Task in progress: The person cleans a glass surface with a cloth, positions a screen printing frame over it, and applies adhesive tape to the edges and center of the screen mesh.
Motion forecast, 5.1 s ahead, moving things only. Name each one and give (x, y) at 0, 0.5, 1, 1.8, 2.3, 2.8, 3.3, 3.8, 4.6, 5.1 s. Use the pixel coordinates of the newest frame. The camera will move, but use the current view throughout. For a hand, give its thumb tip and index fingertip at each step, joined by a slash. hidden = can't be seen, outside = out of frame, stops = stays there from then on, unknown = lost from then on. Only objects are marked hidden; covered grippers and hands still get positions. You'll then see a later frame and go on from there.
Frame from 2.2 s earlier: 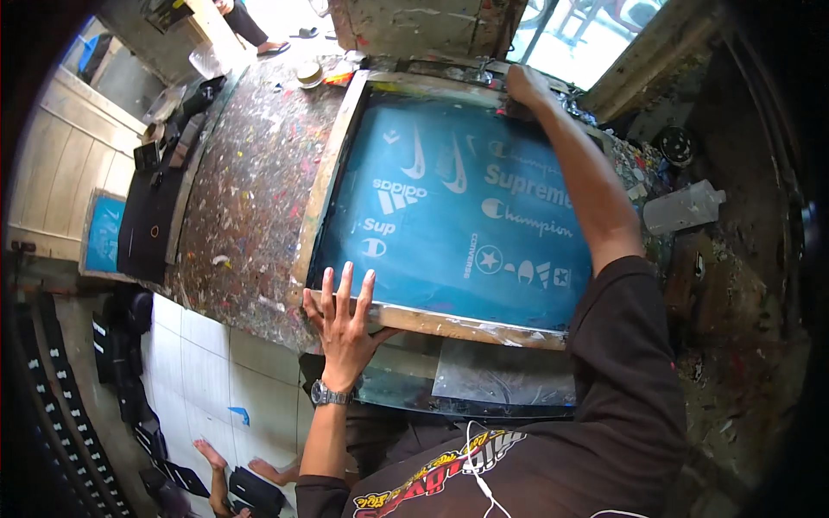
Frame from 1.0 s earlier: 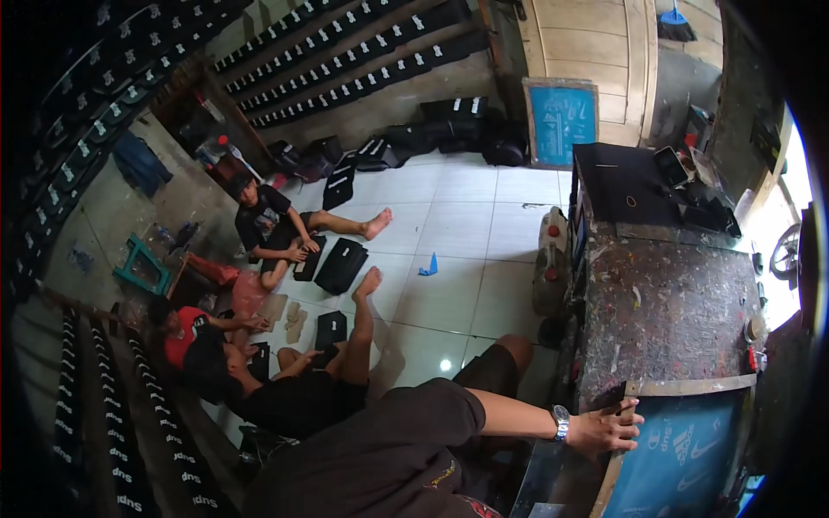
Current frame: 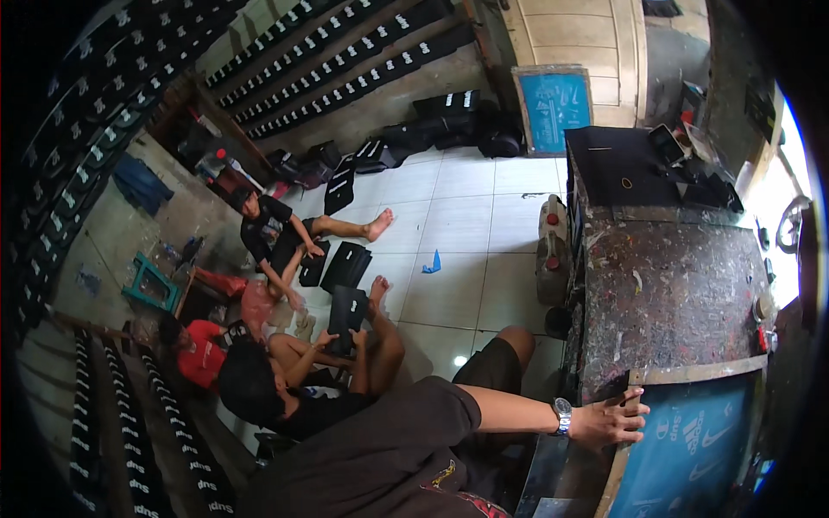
wooden screen printing frame with blue mesh: (686, 447) (691, 441) (653, 462) (675, 466) (691, 438) (690, 440) (689, 441) (668, 486) (678, 472) (684, 487)
left hand: (603, 451)/(633, 439) (598, 451)/(629, 440) (593, 455)/(631, 430) (592, 461)/(632, 440) (603, 456)/(637, 437) (607, 456)/(632, 444) (607, 461)/(635, 447) (608, 445)/(645, 418) (615, 453)/(642, 413) (639, 449)/(664, 416)

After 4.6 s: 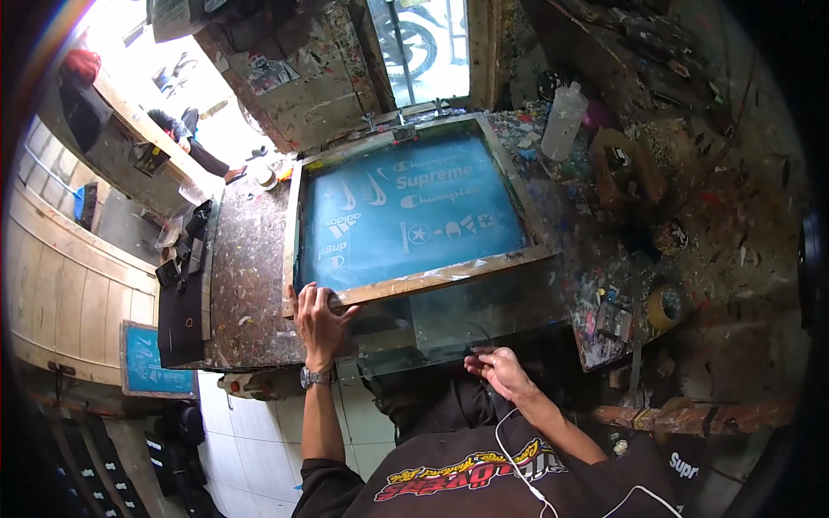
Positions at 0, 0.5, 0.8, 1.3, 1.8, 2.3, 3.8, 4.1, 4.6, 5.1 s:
wooden screen printing frame with blue mesh: (408, 210) (420, 196) (417, 203) (413, 220) stops
roll of clear yellowish tape: (666, 306) (666, 306) (666, 306) (666, 306) (666, 306) (665, 299) (459, 328) stops
left hand: (364, 307)/(328, 295) (349, 288)/(316, 279) (347, 292)/(315, 285) (371, 314)/(341, 304) (391, 356)/(356, 344) (425, 410)/(411, 402) (435, 314)/(431, 313) (434, 321)/(432, 313) stops
right hand: (480, 355)/(470, 354) (438, 352)/(449, 330) (436, 363)/(431, 346) (376, 434)/(372, 417) (414, 358)/(408, 335) (646, 310)/(657, 307) (458, 359)/(464, 339) (457, 363)/(465, 335) (447, 367)/(459, 333) (448, 367)/(459, 334)

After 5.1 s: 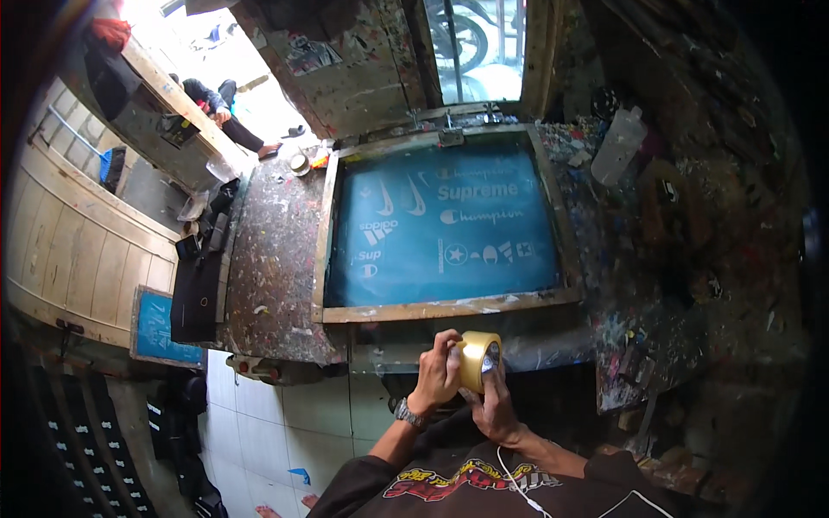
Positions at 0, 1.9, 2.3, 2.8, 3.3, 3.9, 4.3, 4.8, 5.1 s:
roll of clear yellowish tape: (478, 361) (466, 371) (468, 372) (571, 410) (546, 341) (534, 333) stops
strip of clear tape: hidden hidden hidden (248, 354) (222, 433) (455, 266) (488, 244) (491, 245) (495, 248)
left hand: (456, 347)/(456, 337) (433, 361)/(431, 355) (439, 377)/(443, 363) (200, 334)/(201, 325) (171, 346)/(168, 342) (371, 215)/(373, 196) (471, 188)/(468, 182) (475, 192)/(474, 183) (488, 235)/(471, 197)
right hand: (461, 391)/(478, 360) (456, 400)/(464, 388) (457, 408)/(462, 391) (551, 463)/(577, 426) (527, 378)/(548, 372) (521, 317)/(537, 303) (496, 303)/(506, 286) stops

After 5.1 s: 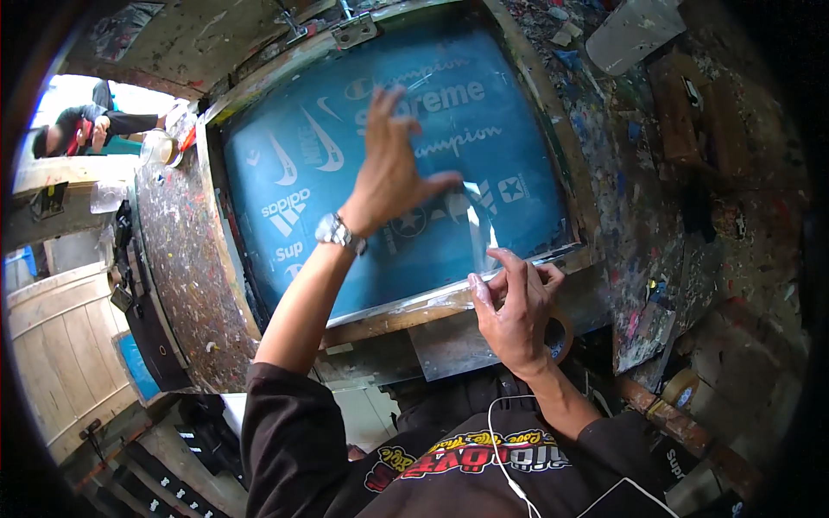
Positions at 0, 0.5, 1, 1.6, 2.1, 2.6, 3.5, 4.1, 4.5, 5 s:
roll of clear yellowish tape: (552, 337) (552, 337) (552, 337) (514, 426) (672, 508) (513, 346) (509, 361) stops
strip of clear tape: (466, 194) (466, 180) (481, 165) hidden hidden hidden hidden hidden hidden hidden
strip of clear tape: hidden hidden hidden hidden outside outside (453, 326) (471, 182) (461, 171) hidden
left hand: (448, 165)/(411, 119) (439, 117)/(415, 80) (494, 247)/(466, 156) (459, 397)/(457, 395) outside (167, 496)/(175, 501) (238, 204)/(235, 178) (446, 89)/(439, 78) (492, 251)/(485, 201) (503, 333)/(516, 281)
right hand: (477, 282)/(490, 254) (481, 282)/(490, 265) (542, 328)/(548, 319) (521, 432)/(526, 401) outside (490, 382)/(511, 371) (575, 433)/(591, 408) (508, 319)/(497, 271) (510, 324)/(474, 286) (527, 388)/(512, 365)

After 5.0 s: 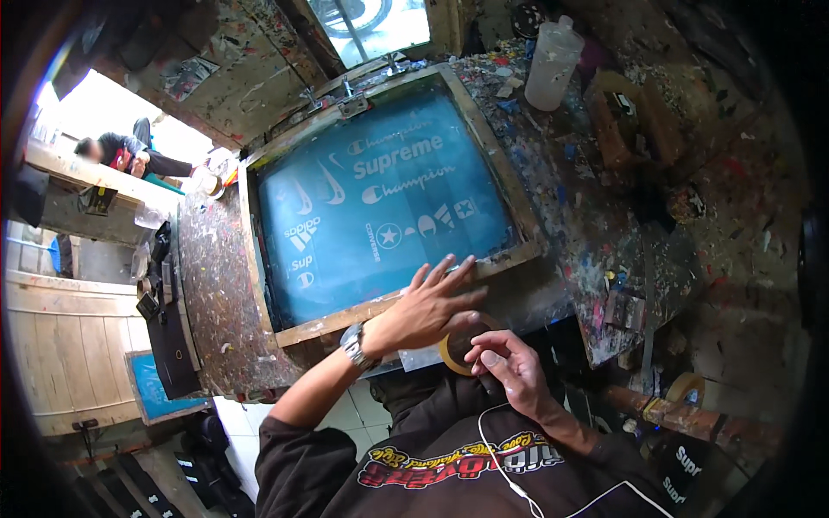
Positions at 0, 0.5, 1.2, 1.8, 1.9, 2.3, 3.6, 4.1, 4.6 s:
roll of clear yellowish tape: (468, 347) (468, 362) (639, 420) (491, 327) (483, 327) (483, 327) (483, 327) (483, 327) (489, 331)
strip of clear tape: hidden hidden (215, 511) (226, 452) (220, 440) (365, 261) (388, 228) (395, 218) hidden
left hand: (469, 321)/(476, 276) (425, 364)/(427, 353) (173, 487)/(165, 479) (148, 402)/(153, 405) (143, 382)/(149, 383) (270, 213)/(271, 198) (406, 252)/(371, 188) (420, 259)/(400, 206) (464, 358)/(462, 320)
right hand: (486, 356)/(474, 341) (475, 405)/(479, 378) outside/(604, 495) (469, 365)/(460, 339) (465, 382)/(469, 333) (461, 312)/(456, 297) (404, 317)/(406, 290) (477, 352)/(461, 335) (498, 369)/(499, 352)

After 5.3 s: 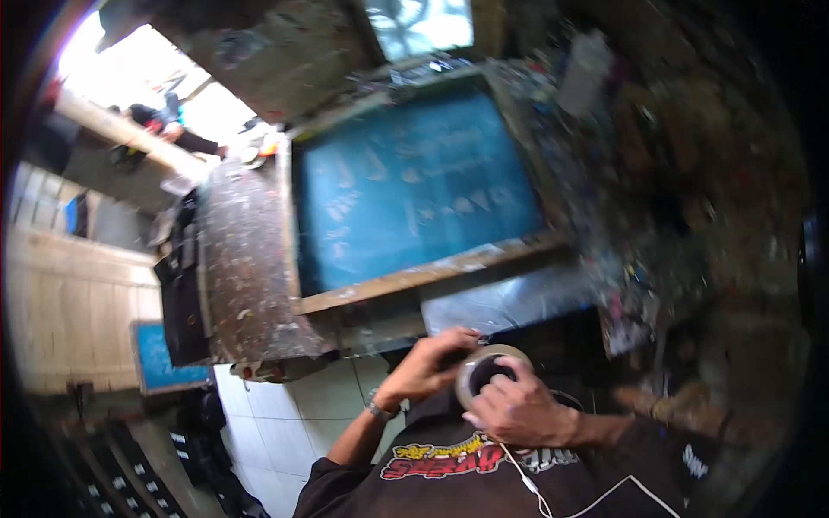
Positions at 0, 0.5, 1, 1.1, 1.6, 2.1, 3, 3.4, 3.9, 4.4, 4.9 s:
roll of clear yellowish tape: (494, 378) (474, 392) (472, 386) (472, 388) (500, 391) (537, 406) (332, 374) (373, 399) (503, 396) (411, 312) (411, 312)
strip of clear tape: hidden hidden hidden hidden hidden hidden hidden (293, 420) (258, 511) (250, 439) (410, 211)
left hand: (470, 373)/(478, 354) (433, 379)/(445, 356) (414, 392)/(423, 395) (419, 390)/(426, 386) (466, 376)/(467, 364) (522, 391)/(539, 381) (318, 382)/(299, 376) (235, 419)/(216, 412) (188, 503)/(173, 496) (197, 374)/(185, 350) (395, 165)/(391, 162)
right hand: (471, 423)/(486, 411) (487, 427)/(493, 405) (494, 423)/(497, 396) (490, 424)/(495, 398) (570, 395)/(570, 392) (584, 459)/(591, 464) (346, 383)/(315, 347) (383, 422)/(352, 364) (504, 450)/(490, 431) (429, 415)/(429, 357) (421, 293)/(423, 260)

